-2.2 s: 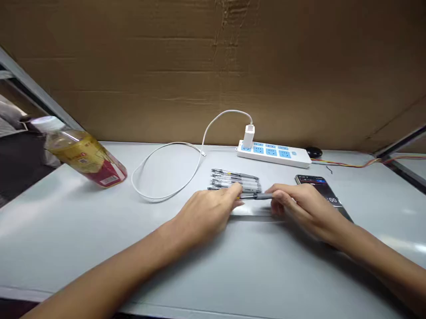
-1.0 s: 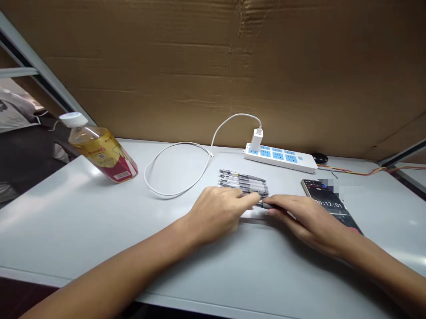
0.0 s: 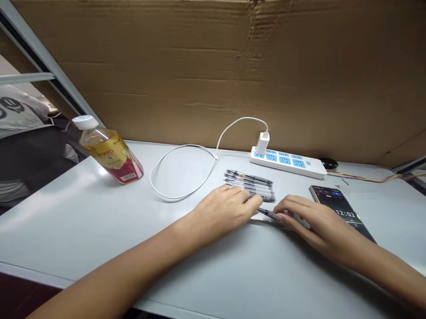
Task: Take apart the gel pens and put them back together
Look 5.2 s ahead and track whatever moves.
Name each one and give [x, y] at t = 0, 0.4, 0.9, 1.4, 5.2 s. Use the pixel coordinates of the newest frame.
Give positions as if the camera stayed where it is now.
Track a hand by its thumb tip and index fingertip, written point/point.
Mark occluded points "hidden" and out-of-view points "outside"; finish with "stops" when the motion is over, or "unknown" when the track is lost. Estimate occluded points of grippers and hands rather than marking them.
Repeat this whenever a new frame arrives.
gel pen with gray grip: [258, 210] [259, 213] [261, 215] [262, 210] [262, 222]
left hand: [249, 209]/[246, 213] [240, 211]/[245, 220] [239, 221]/[245, 226] [252, 209]/[246, 218] [251, 220]/[249, 222]

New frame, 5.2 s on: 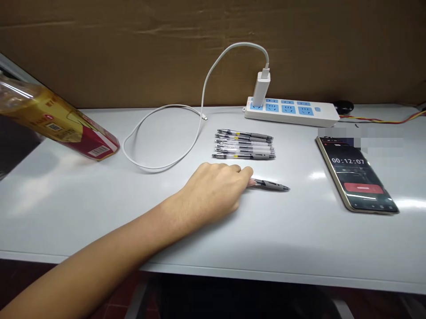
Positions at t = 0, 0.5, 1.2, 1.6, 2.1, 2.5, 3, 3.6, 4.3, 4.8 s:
gel pen with gray grip: [254, 183] [254, 183] [253, 167] [258, 173] [259, 181] [263, 177] [273, 171] [278, 167] [284, 164] [286, 169]
clear pen barrel with black clip: hidden hidden hidden hidden hidden hidden [235, 175] [233, 173] [226, 173] [227, 174]
thin gel ink refill: hidden hidden hidden hidden hidden hidden [250, 174] [250, 165] [244, 159] [244, 168]
left hand: [242, 182]/[240, 184] [243, 183]/[239, 187] [232, 175]/[235, 178] [231, 179]/[240, 184] [254, 191]/[241, 189] [244, 179]/[239, 190] [239, 177]/[235, 170] [229, 160]/[233, 168] [221, 159]/[223, 164] [227, 162]/[224, 165]

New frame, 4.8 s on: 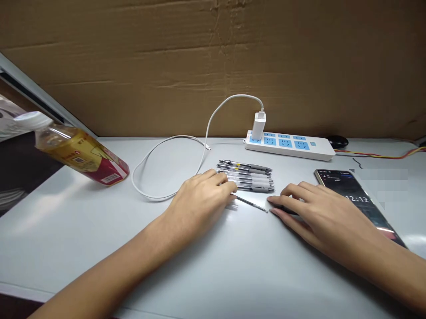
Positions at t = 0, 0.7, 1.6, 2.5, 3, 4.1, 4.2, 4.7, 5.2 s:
gel pen with gray grip: [286, 209] [295, 210] [292, 213] [297, 227] stops
clear pen barrel with black clip: [230, 206] [227, 205] [227, 207] [233, 219] stops
thin gel ink refill: [246, 202] [240, 199] [237, 196] [238, 195] [236, 191] [249, 202] [250, 203] [251, 201] [254, 204]
small metal pen spring: hidden hidden hidden [276, 207] [273, 205] [275, 202] [276, 203] [283, 200] [281, 204]
left hand: [229, 195]/[227, 198] [215, 194]/[219, 201] [223, 207]/[219, 208] [226, 192]/[223, 197] [225, 192]/[225, 196] [237, 200]/[235, 206] [239, 200]/[236, 206] [240, 203]/[243, 207] [243, 206]/[246, 209]
right hand: [277, 208]/[270, 206] [281, 202]/[277, 205] [274, 211]/[272, 210] [292, 203]/[281, 204] [282, 204]/[282, 212] [286, 210]/[282, 212] [286, 210]/[282, 211] [289, 208]/[294, 209] [287, 213]/[291, 212]

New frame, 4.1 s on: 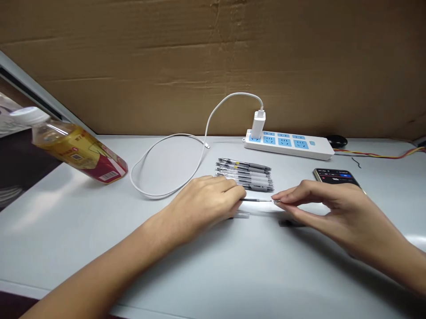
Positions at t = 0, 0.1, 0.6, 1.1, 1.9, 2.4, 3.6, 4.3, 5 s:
gel pen with gray grip: [294, 223] [294, 223] [294, 223] [294, 223] [297, 224] [284, 213] [290, 221] [292, 209] [260, 204]
clear pen barrel with black clip: [234, 215] [234, 215] [234, 215] [234, 215] hidden hidden hidden [245, 206] hidden
thin gel ink refill: [248, 200] [248, 201] [249, 199] [252, 202] [263, 213] [262, 212] [262, 212] [267, 205] hidden
small metal pen spring: [273, 200] [274, 202] [281, 198] [279, 202] [269, 214] hidden hidden hidden hidden
left hand: [236, 198]/[233, 204] [238, 198]/[235, 204] [239, 201]/[242, 205] [241, 203]/[244, 207] [259, 214]/[258, 215] [256, 212]/[257, 215] [254, 222]/[263, 197] [244, 207]/[236, 210] [250, 205]/[246, 209]
right hand: [284, 208]/[280, 210] [284, 208]/[281, 209] [287, 206]/[292, 207] [285, 210]/[289, 210] [293, 234]/[288, 227] [285, 221]/[278, 215] [280, 220]/[269, 221] [285, 211]/[273, 210] [278, 214]/[261, 202]

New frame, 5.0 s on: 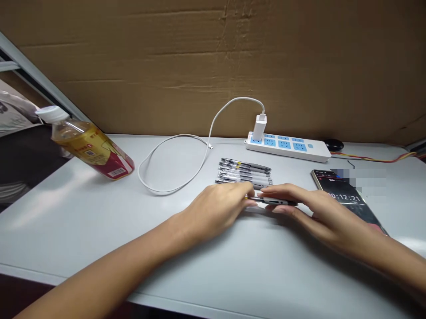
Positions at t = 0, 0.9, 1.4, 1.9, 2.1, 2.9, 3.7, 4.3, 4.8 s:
gel pen with gray grip: [261, 199] [255, 196] [256, 198] [256, 200] [254, 193] [243, 161] stops
gel pen with gray grip: hidden hidden [243, 186] [243, 186] [243, 186] [243, 186] [250, 201] [257, 203] [250, 201]
left hand: [252, 201]/[248, 205] [250, 198]/[243, 203] [251, 200]/[242, 205] [249, 200]/[241, 206] [239, 198]/[241, 203] [230, 191]/[229, 187] [237, 197]/[231, 205] [247, 204]/[238, 210] [235, 197]/[241, 195]
right hand: [277, 209]/[262, 198] [277, 208]/[272, 192] [280, 205]/[276, 202] [273, 207]/[262, 198] [269, 196]/[256, 196] [252, 164]/[246, 165] [272, 208]/[261, 208] [274, 210]/[278, 204] [260, 165]/[245, 164]

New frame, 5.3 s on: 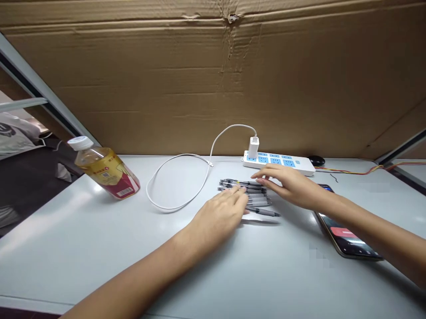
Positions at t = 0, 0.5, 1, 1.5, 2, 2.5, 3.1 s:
gel pen with gray grip: [252, 209] [261, 212] [263, 220] [261, 218] [260, 217] [273, 216] [275, 215]
clear pen barrel with black clip: hidden hidden hidden hidden hidden [246, 226] [238, 230]
left hand: [242, 207]/[245, 203] [242, 215]/[245, 221] [252, 222]/[248, 228] [247, 217]/[241, 226] [255, 226]/[247, 224] [246, 233]/[237, 229] [234, 210]/[230, 217]
right hand: [259, 182]/[250, 183] [270, 218]/[272, 213] [270, 221]/[269, 225] [271, 218]/[272, 223] [268, 222]/[253, 220] [269, 217]/[273, 225] [268, 217]/[261, 217]

